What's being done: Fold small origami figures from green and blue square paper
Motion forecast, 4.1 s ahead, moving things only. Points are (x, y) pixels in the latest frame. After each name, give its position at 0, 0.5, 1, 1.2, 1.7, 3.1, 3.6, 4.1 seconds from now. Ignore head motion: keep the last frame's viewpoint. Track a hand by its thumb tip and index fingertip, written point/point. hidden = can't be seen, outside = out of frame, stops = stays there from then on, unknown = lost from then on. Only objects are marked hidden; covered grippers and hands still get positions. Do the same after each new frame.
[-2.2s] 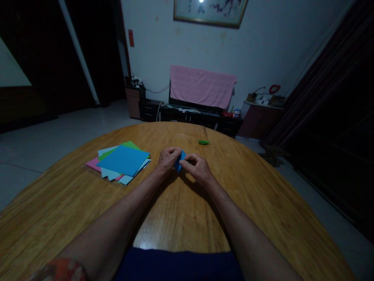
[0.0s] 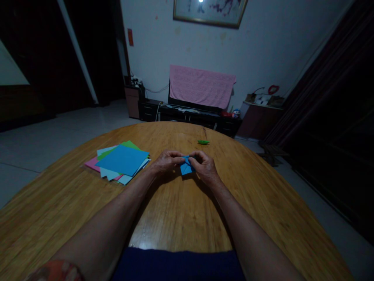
blue folded origami paper: (186, 165) (187, 160) stops

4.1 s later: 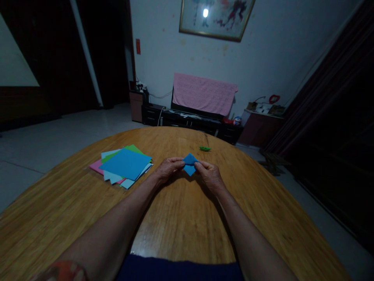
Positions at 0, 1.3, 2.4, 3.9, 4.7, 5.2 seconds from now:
blue folded origami paper: (189, 165) (190, 166) (189, 168) (191, 167) (191, 170) (189, 173)
right hand: (195, 163)/(192, 162) (194, 163)/(191, 164) (192, 166)/(190, 166) (194, 167)/(193, 169) (194, 169)/(192, 171) (192, 170)/(189, 172)

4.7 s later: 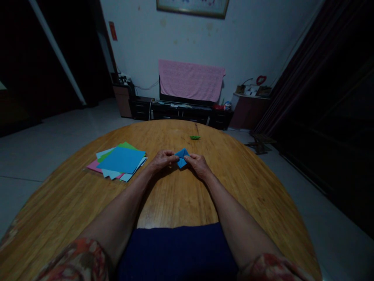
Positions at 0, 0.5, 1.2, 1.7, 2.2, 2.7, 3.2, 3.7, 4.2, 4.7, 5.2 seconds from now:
blue folded origami paper: (182, 158) (180, 161) (179, 159) (179, 160) (180, 161) (180, 163) (180, 162) (180, 162) (182, 164) (182, 163) (182, 166)
right hand: (184, 157)/(183, 159) (183, 158)/(180, 160) (185, 160)/(181, 157) (184, 158)/(182, 160) (183, 160)/(182, 163) (181, 162)/(183, 167) (184, 163)/(182, 163) (183, 161)/(183, 160) (180, 163)/(182, 166) (182, 160)/(182, 162) (182, 164)/(180, 157)

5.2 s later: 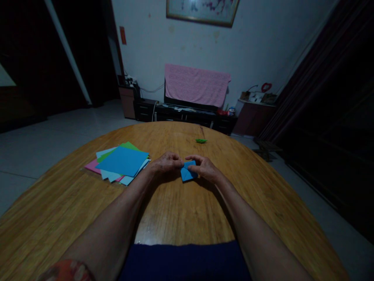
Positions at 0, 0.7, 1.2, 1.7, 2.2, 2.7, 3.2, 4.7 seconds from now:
blue folded origami paper: (188, 171) (191, 153) (189, 156) (188, 159) (186, 169) (185, 166) stops
left hand: (185, 163)/(181, 165) (189, 158)/(187, 155) (186, 161)/(186, 157) (182, 162)/(183, 161) (181, 171)/(182, 171) (180, 170)/(180, 171) (181, 166)/(184, 162) (180, 166)/(182, 165)
right hand: (188, 168)/(186, 161) (193, 155)/(193, 153) (193, 159)/(193, 156) (193, 162)/(191, 161) (195, 172)/(189, 170) (190, 170)/(190, 173) (190, 165)/(187, 165) (190, 166)/(189, 165)

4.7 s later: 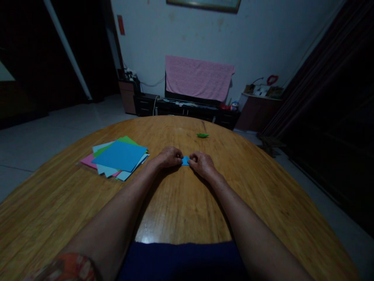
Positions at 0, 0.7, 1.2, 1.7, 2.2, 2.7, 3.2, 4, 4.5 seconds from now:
left hand: (180, 162)/(182, 160) (178, 160)/(178, 162) (178, 162)/(174, 165) (179, 163)/(174, 164) (179, 162)/(186, 160) stops

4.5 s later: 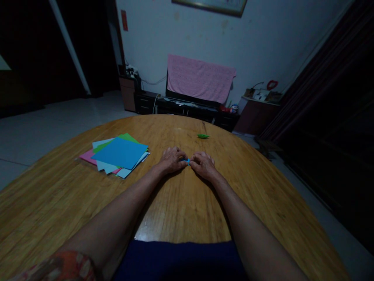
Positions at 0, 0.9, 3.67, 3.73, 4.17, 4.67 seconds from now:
left hand: (187, 163)/(186, 159) (183, 163)/(183, 159) (189, 158)/(188, 153) (189, 157)/(188, 153) (188, 154)/(186, 155) (189, 152)/(185, 154)

